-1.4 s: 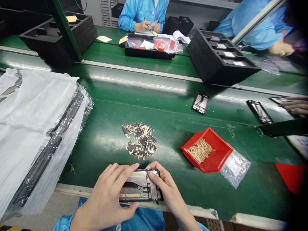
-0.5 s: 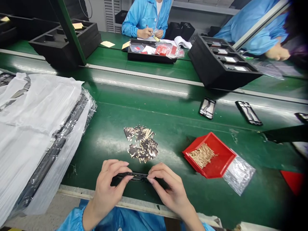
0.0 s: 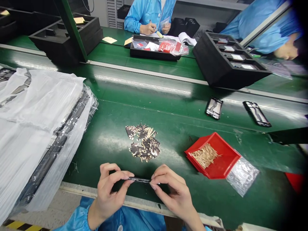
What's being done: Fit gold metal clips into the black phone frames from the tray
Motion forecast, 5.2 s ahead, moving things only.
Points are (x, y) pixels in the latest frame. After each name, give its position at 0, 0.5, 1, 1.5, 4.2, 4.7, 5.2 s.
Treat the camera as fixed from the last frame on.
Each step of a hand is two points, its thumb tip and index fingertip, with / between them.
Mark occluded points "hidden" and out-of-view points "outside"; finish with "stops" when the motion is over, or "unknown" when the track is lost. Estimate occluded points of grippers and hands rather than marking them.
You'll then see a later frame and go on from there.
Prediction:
black phone frame: (137, 180) (136, 183) (137, 186) (136, 184) (182, 90) stops
black phone frame: hidden hidden hidden hidden outside outside (32, 124)
left hand: (126, 175)/(127, 179) (133, 184)/(129, 187) (132, 185)/(129, 188) (126, 184)/(136, 186) outside outside unknown
right hand: (154, 182)/(152, 186) (151, 185)/(152, 187) (142, 192)/(138, 184) (143, 188)/(139, 187) unknown

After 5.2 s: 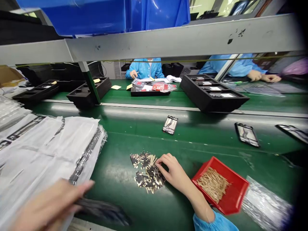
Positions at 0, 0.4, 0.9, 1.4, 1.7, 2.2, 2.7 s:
black phone frame: (72, 155) (149, 212) (151, 194) stops
right hand: (157, 163)/(157, 167) (153, 168)/(155, 172) (156, 162)/(156, 167) (155, 163)/(155, 167) (152, 167)/(149, 168) (153, 167)/(150, 170) (151, 168)/(148, 173)

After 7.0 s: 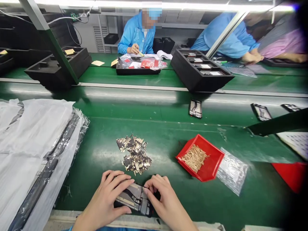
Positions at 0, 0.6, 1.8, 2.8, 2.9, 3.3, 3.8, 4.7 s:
black phone frame: (132, 198) (132, 195) (131, 195) (138, 201) (138, 202) (137, 202) (135, 193) (126, 195)
left hand: (131, 209)/(134, 181) (130, 206)/(133, 184) (128, 205)/(133, 185) (136, 211)/(135, 180) (134, 212)/(135, 178) (138, 212)/(136, 179) (122, 190)/(127, 196) (119, 193)/(123, 207)
right hand: (146, 186)/(147, 193) (146, 187)/(146, 194) (146, 186)/(145, 193) (150, 187)/(148, 190) (151, 186)/(149, 190) (151, 189)/(148, 191) (152, 195)/(147, 198) (144, 196)/(133, 197)

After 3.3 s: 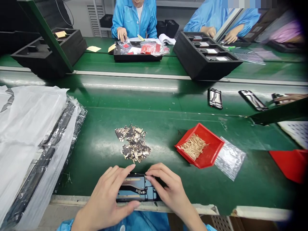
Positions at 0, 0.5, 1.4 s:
black phone frame: (135, 187) (133, 179) (124, 181)
left hand: (137, 196)/(134, 166) (120, 176)/(126, 182) (118, 179)/(122, 192)
right hand: (150, 175)/(146, 177) (151, 181)/(146, 183) (143, 181)/(132, 182)

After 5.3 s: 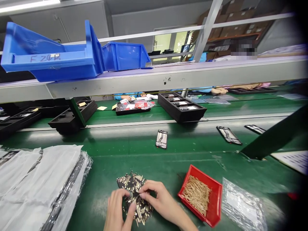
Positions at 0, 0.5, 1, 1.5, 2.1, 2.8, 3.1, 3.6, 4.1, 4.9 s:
left hand: (133, 204)/(133, 198) (132, 184)/(131, 195) (135, 191)/(138, 179) (125, 183)/(131, 187) (137, 190)/(140, 190) (139, 192)/(139, 195) (136, 190)/(134, 194) (136, 192)/(133, 176) (137, 193)/(137, 190) (141, 200)/(136, 179)
right hand: (139, 192)/(139, 197) (138, 192)/(138, 195) (138, 187)/(139, 192) (140, 194)/(140, 197) (141, 185)/(143, 193) (140, 185)/(142, 195) (142, 185)/(144, 194) (143, 185)/(144, 193) (147, 181)/(148, 189) (143, 187)/(143, 194)

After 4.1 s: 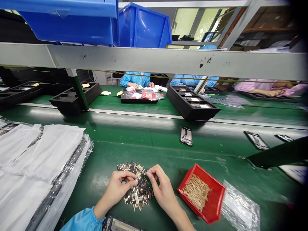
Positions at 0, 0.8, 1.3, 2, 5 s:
left hand: (138, 182)/(137, 178) (140, 189)/(136, 168) (138, 183)/(146, 176) (135, 183)/(143, 171) (147, 200)/(149, 186)
right hand: (149, 172)/(149, 179) (144, 177)/(143, 183) (139, 180)/(138, 184) (137, 184)/(135, 188) (156, 213)/(154, 214)

